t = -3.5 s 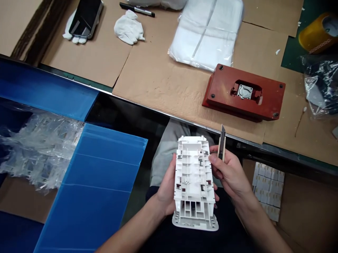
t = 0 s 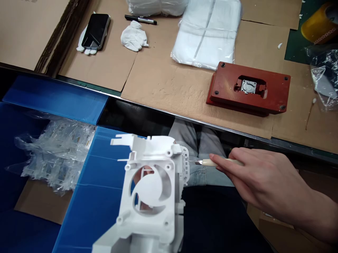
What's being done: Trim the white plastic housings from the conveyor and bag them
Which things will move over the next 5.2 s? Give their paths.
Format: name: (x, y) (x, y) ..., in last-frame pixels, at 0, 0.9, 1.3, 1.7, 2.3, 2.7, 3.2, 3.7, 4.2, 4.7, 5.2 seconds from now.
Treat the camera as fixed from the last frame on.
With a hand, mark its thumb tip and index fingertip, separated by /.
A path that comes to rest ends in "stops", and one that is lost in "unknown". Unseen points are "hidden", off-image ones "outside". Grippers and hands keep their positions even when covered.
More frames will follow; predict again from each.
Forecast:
white plastic housing: hidden (151, 146) (173, 150) (187, 154) (193, 158) (193, 158) (193, 154) (165, 140) (162, 130) (159, 135) (159, 135)
cream utility knife: (217, 163) (231, 153) (235, 150) (234, 141) (214, 152) (214, 151) (215, 152) (222, 137) (225, 152) stops
right hand: (226, 169)/(213, 160) (228, 159)/(222, 145) (236, 151)/(227, 149) (226, 150)/(208, 148) (213, 214)/(188, 191) (211, 211)/(191, 187) (214, 188)/(197, 176) (215, 137)/(211, 130) (213, 153)/(211, 136) (210, 156)/(212, 137) (211, 156)/(212, 138)

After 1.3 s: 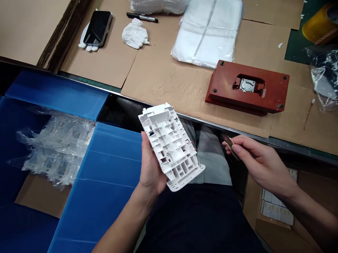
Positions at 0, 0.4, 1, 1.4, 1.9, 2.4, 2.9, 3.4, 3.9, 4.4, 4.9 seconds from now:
white plastic housing: (170, 146) (184, 150) (190, 154) (190, 155) (190, 150) (162, 136) (159, 126) (156, 130) (157, 131) (157, 132) (154, 133)
cream utility knife: (231, 147) (229, 137) (210, 148) (210, 147) (210, 147) (219, 135) (221, 149) (220, 150) (220, 148) (219, 152) (216, 154)
left hand: (144, 131)/(177, 126) (163, 131)/(192, 131) (178, 135)/(201, 134) (179, 135)/(203, 137) (175, 135)/(197, 134) (162, 131)/(162, 122) (178, 135)/(158, 116) (179, 140)/(154, 116) stops
right hand: (232, 148)/(223, 146) (222, 146)/(203, 144) (206, 207)/(183, 185) (205, 205)/(187, 182) (208, 183)/(192, 171) (212, 135)/(209, 128) (209, 149)/(208, 133) (206, 153)/(209, 134) (207, 152)/(209, 135) (205, 156)/(208, 138) (200, 161)/(205, 142)

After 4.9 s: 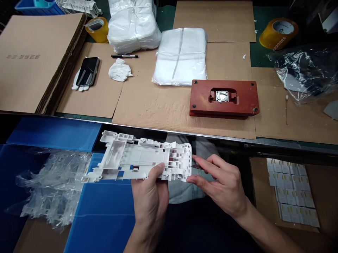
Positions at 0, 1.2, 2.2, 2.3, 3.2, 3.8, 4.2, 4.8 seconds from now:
white plastic housing: (142, 160) (154, 172) (180, 206) (184, 211) (185, 196) (193, 195) (193, 188) (193, 180)
cream utility knife: (203, 169) (236, 164) (229, 143) (231, 143) (218, 153) (260, 155) (297, 117) outside
cotton swab: (286, 110) (286, 110) (286, 110) (286, 110) (286, 110) (286, 110) (332, 103) outside
left hand: (166, 163)/(141, 144) (126, 165)/(157, 141) unknown
right hand: (188, 180)/(192, 158) (209, 169)/(221, 167) (207, 178)/(198, 156) (205, 178)/(199, 157) (203, 154)/(203, 158) (249, 150)/(250, 150) (283, 112)/(280, 107) outside

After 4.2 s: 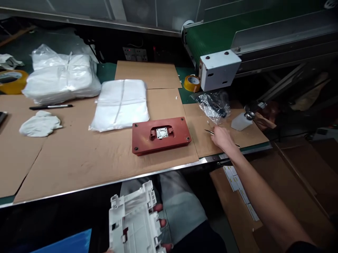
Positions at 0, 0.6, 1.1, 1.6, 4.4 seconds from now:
white plastic housing: outside outside (129, 250) outside (168, 238)
cream utility knife: (221, 138) (267, 123) (248, 153) (166, 220) hidden
cotton swab: (230, 126) (258, 115) (220, 140) (131, 216) (207, 139)
right hand: (212, 136)/(210, 132) (260, 125)/(260, 127) (229, 148)/(230, 145) (149, 221)/(145, 223) unknown

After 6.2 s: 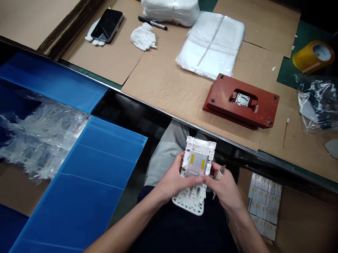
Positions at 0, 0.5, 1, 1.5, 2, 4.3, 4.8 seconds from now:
white plastic housing: (194, 176) (187, 193) (187, 194) (185, 192) (185, 193) hidden hidden
cream utility knife: (219, 178) (205, 196) (208, 196) (206, 197) (202, 196) hidden (332, 126)
metal plate with yellow strips: (197, 167) (187, 186) (187, 186) (185, 187) (186, 186) hidden hidden
left hand: (201, 173)/(194, 153) (194, 202)/(184, 163) (193, 202)/(183, 165) (192, 200)/(182, 168) (195, 200)/(186, 177) unknown
right hand: (199, 177)/(196, 163) (189, 193)/(188, 178) (189, 197)/(188, 181) (188, 195)/(189, 176) (189, 193)/(188, 180) (308, 106)/(312, 106) outside

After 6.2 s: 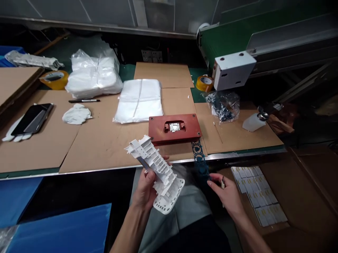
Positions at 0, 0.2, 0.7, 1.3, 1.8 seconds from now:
white plastic housing: (156, 172) (153, 194) (159, 213) (159, 213) (146, 216)
cream utility knife: (223, 187) (226, 188) (232, 186) (233, 188) (206, 215)
metal plate with yellow strips: hidden (145, 186) (157, 205) (158, 207) hidden
blue strip of black gaskets: (200, 160) (202, 162) (199, 164) (193, 159) (193, 159)
black square gasket: hidden hidden (213, 177) (211, 176) (179, 205)
left hand: (155, 171)/(162, 158) (155, 192)/(150, 178) (156, 207)/(148, 195) (158, 211)/(152, 196) (148, 217)/(146, 219)
right hand: (208, 181)/(209, 175) (213, 182)/(211, 171) (216, 177)/(218, 167) (216, 176)/(216, 175) (188, 209)/(192, 193)

